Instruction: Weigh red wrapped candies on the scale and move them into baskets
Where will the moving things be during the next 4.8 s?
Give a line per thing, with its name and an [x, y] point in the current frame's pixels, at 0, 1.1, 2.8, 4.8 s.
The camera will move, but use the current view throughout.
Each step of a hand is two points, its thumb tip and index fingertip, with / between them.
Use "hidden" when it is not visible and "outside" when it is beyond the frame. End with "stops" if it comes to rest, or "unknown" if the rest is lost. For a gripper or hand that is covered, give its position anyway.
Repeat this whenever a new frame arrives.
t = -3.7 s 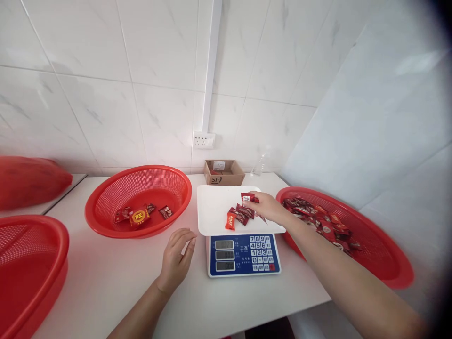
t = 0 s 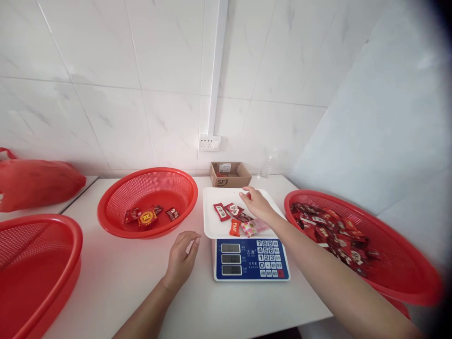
red plastic basket: [34, 270] [34, 270] [34, 270] [119, 200]
left hand: [197, 240]/[201, 239] [199, 240]/[203, 240] [199, 241]/[203, 239] [100, 233]/[127, 214]
right hand: [240, 192]/[242, 189] [235, 208]/[227, 207] [298, 259]/[299, 255] unknown

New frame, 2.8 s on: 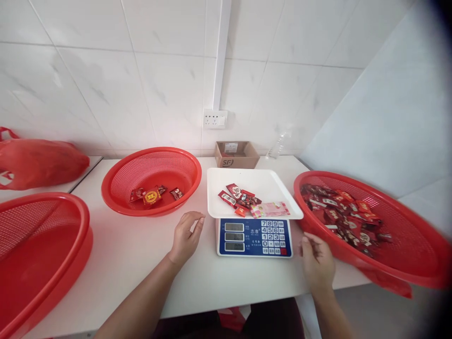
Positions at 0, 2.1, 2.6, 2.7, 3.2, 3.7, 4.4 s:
red plastic basket: [37, 254] [118, 180] [161, 175] [163, 181] [165, 187] stops
left hand: [202, 220]/[206, 219] [105, 212]/[130, 193] [162, 200]/[161, 186] [172, 205]/[171, 189] [237, 210]/[233, 186] [261, 199]/[251, 192] [205, 172]/[196, 165]

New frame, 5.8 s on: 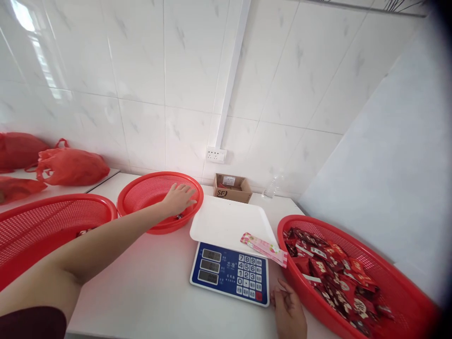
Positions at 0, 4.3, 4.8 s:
left hand: [198, 200]/[199, 193] [192, 241]/[196, 238] [193, 241]/[198, 239]

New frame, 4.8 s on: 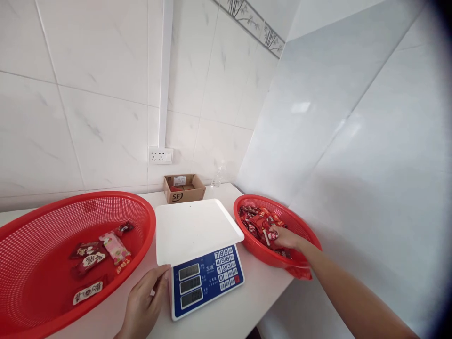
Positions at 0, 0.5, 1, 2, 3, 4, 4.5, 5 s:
red and white candy packet: [272, 234] [255, 209] [210, 216] [201, 225] [192, 249] stops
right hand: [273, 246]/[269, 239] [250, 219]/[247, 206] [207, 227]/[204, 215] [199, 229]/[198, 217] [199, 236]/[193, 226] [198, 231]/[195, 230] [197, 239]/[198, 232] [204, 236]/[188, 223]

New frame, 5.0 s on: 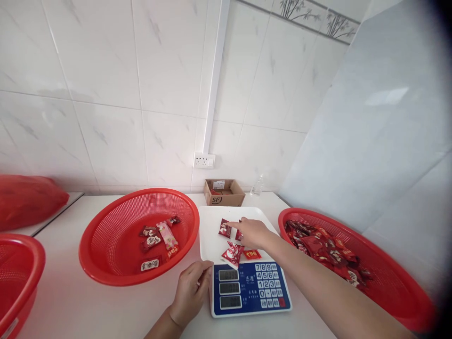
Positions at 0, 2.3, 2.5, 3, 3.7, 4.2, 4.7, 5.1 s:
small red candy with yellow print: hidden hidden hidden [327, 233] [331, 232] [251, 238] [249, 225] [249, 225]
right hand: [245, 242]/[228, 225] [337, 276]/[328, 258] unknown

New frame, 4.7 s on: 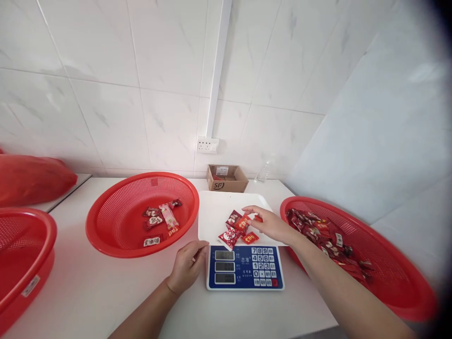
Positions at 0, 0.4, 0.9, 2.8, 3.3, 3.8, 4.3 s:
red and white candy packet: [229, 237] [228, 238] [235, 225] stops
red wrapped candy: hidden hidden hidden [327, 234] [257, 214] [262, 222] [262, 222]
right hand: [249, 220]/[242, 211] [237, 234]/[228, 224] [252, 219]/[240, 217] [325, 237]/[320, 232] [255, 215]/[251, 209] [229, 217]/[227, 206] [252, 215]/[249, 206]

